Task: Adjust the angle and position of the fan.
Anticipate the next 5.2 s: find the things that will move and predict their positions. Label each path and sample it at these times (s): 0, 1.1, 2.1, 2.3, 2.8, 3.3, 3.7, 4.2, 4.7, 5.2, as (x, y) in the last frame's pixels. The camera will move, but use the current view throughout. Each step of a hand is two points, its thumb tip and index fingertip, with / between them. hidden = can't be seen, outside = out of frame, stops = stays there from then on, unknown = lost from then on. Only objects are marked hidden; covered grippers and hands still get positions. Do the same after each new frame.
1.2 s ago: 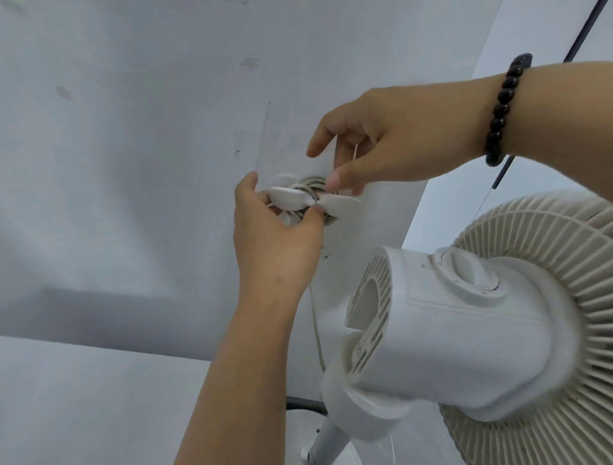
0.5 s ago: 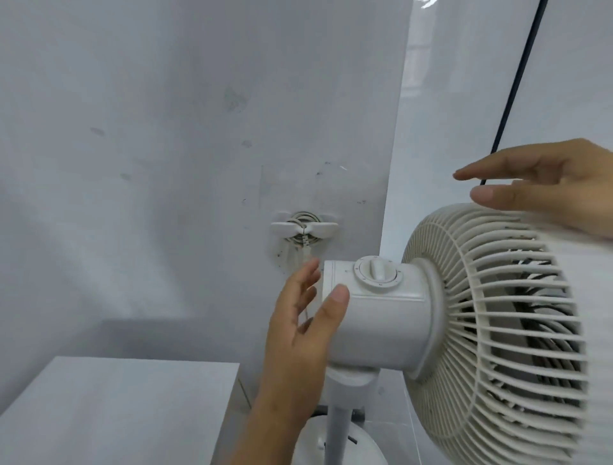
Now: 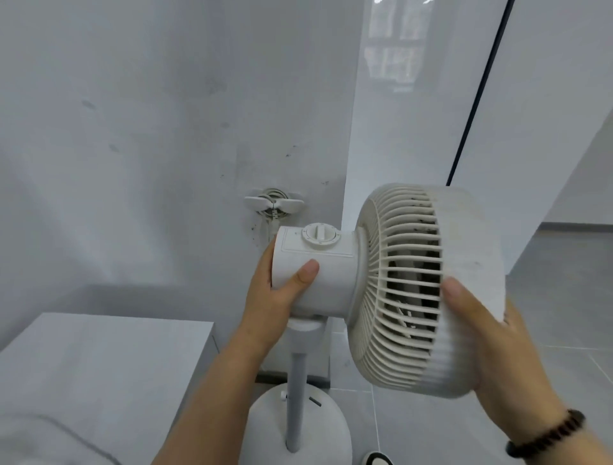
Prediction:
white pedestal fan: (397, 288) (355, 284) (333, 334) (329, 340) (313, 320) (292, 335) (281, 348) (306, 377) (276, 399) (261, 416)
left hand: (317, 263)/(301, 235) (311, 227)/(239, 220) (300, 378)/(306, 222) (286, 406)/(195, 258) (171, 293)/(209, 265) (142, 290)/(198, 268) (134, 312)/(153, 262) (159, 380)/(170, 312) (71, 423)/(122, 332) (33, 430)/(77, 319)
right hand: (452, 302)/(423, 264) (371, 294)/(408, 232) (459, 227)/(395, 258) (446, 231)/(390, 261) (433, 250)/(368, 275) (394, 274)/(363, 272) (407, 278)/(385, 267) (463, 326)/(458, 381) (414, 372)/(398, 353) (443, 413)/(429, 353)

